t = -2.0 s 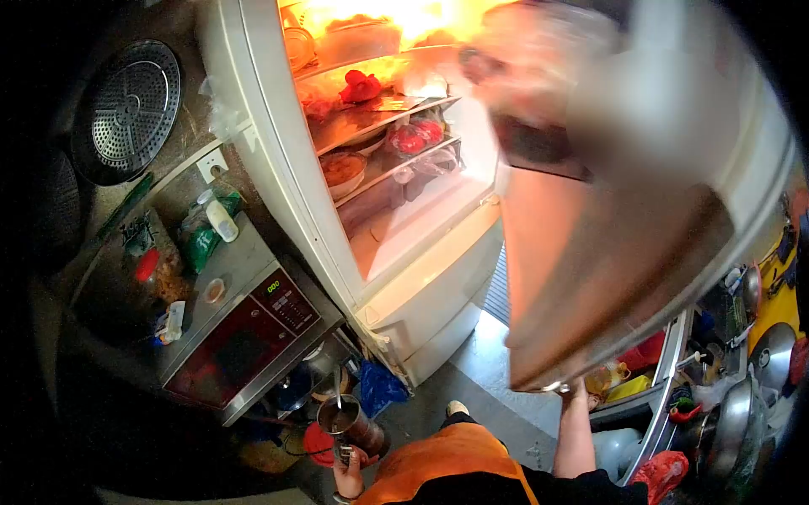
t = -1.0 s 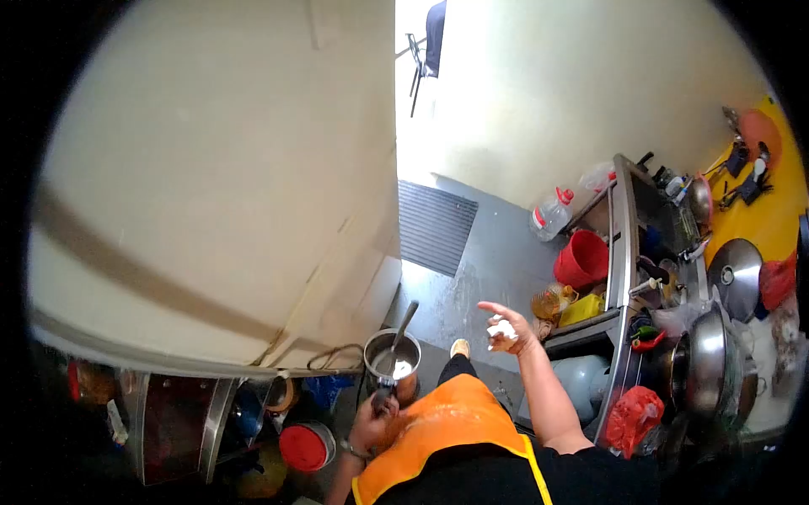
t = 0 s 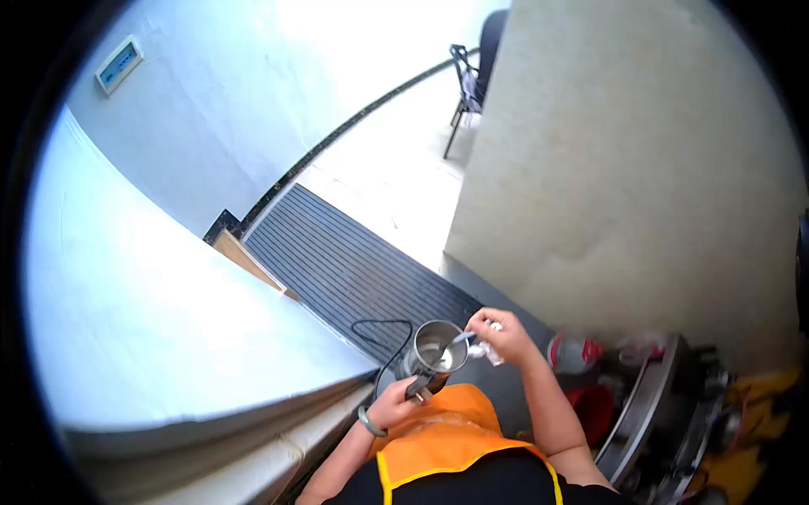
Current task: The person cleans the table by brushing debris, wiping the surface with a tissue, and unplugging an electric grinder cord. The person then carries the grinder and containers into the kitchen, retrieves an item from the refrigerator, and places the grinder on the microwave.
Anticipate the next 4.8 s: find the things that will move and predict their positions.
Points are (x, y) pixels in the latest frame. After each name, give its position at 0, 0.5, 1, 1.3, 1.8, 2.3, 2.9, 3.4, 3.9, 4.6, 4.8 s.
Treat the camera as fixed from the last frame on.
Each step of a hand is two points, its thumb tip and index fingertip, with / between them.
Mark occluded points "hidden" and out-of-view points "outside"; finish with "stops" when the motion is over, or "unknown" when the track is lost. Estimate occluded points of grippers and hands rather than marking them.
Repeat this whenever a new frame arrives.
steel electric grinder with cord: (435, 352) (379, 213) (330, 140) (317, 101) (348, 57) (386, 27) (447, 3) (483, 0) (508, 4) (497, 8) (482, 8)
metal spoon: (455, 341) (384, 168) (333, 106) (329, 77) (358, 37) (394, 14) outside outside outside (492, 9) (474, 8)
crumpled white tissue: (487, 348) (416, 171) hidden hidden hidden hidden outside outside outside (483, 5) (456, 8)
left hand: (424, 398)/(423, 398) (386, 244)/(388, 251) (327, 154)/(329, 157) (310, 108)/(308, 114) (342, 59)/(339, 61) (379, 28)/(377, 28) (440, 2)/(437, 2) outside (502, 2)/(501, 2) (496, 5)/(497, 6) (483, 5)/(485, 5)
right hand: (470, 325)/(468, 332) (397, 166)/(390, 173) (340, 102)/(338, 108) (336, 75)/(338, 79) (362, 36)/(361, 39) (398, 13)/(398, 15) outside outside outside (489, 6)/(490, 9) (456, 9)/(461, 11)

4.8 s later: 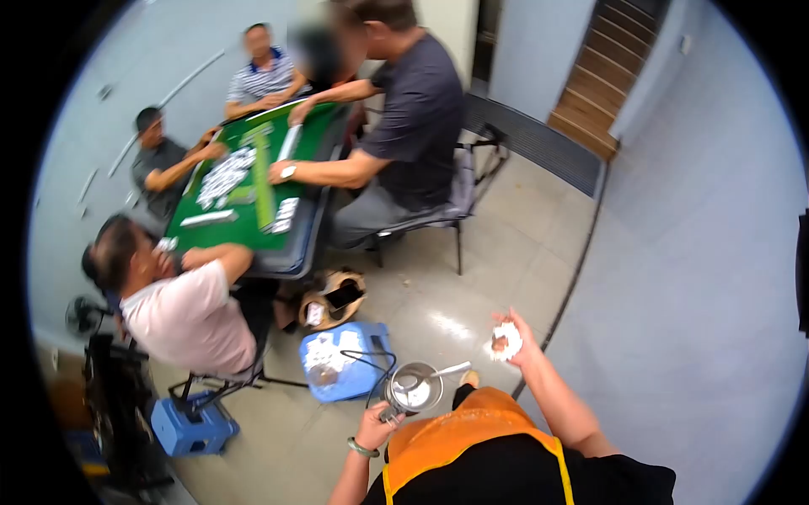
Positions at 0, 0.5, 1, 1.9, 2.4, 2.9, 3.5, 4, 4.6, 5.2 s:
steel electric grinder with cord: (413, 390) (555, 218) (568, 110) (502, 38) (458, 23) (417, 18) (399, 19) (392, 21) stops
metal spoon: (444, 372) (574, 220) (579, 112) (506, 37) (459, 22) (420, 18) (400, 20) (395, 21) stops
crumpled white tissue: (506, 341) (590, 208) (614, 185) (546, 72) (475, 37) (419, 35) (401, 47) (398, 50) (395, 49) (398, 34)
left hand: (403, 415)/(396, 422) (546, 232)/(541, 233) (562, 113)/(558, 114) (502, 40)/(502, 41) (461, 24)/(461, 25) (422, 17)/(420, 18) (403, 15)/(403, 17) (396, 17)/(395, 19) stops
right hand: (510, 308)/(490, 315) (594, 194)/(587, 193) (618, 178)/(614, 177) (545, 68)/(543, 69) (471, 33)/(469, 36) (416, 32)/(416, 35) (397, 46)/(397, 47) (396, 50)/(396, 51) (391, 48)/(391, 49) (392, 34)/(394, 36)

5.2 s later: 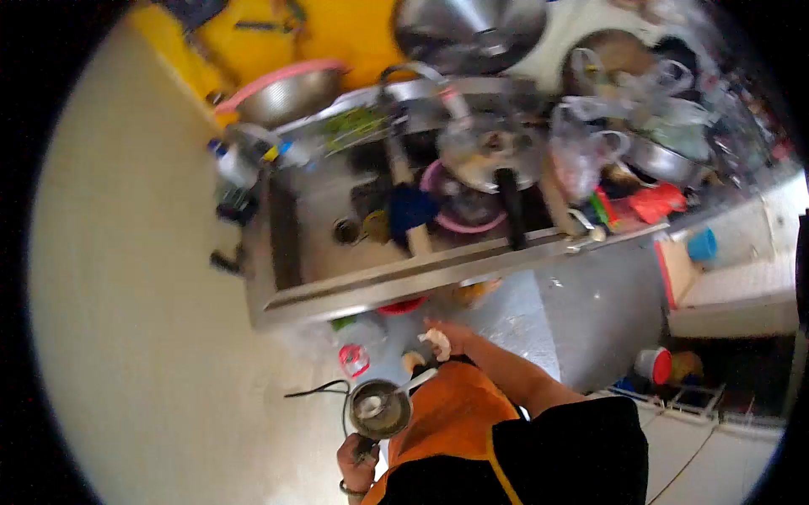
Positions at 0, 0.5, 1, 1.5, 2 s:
steel electric grinder with cord: (379, 410) (456, 358) (617, 349) (709, 310) (746, 313)
metal spoon: (404, 386) (490, 356) (628, 354) (711, 322) (745, 327)
crumpled white tissue: (436, 342) (576, 380) (647, 405) (722, 371) (745, 436)
left hand: (370, 447)/(365, 445) (429, 373)/(433, 354) (605, 343)/(600, 339) (708, 309)/(705, 303) (746, 307)/(745, 305)
right hand: (426, 322)/(422, 335) (587, 360)/(577, 375) (660, 394)/(651, 393) (730, 368)/(726, 366) (752, 435)/(745, 443)

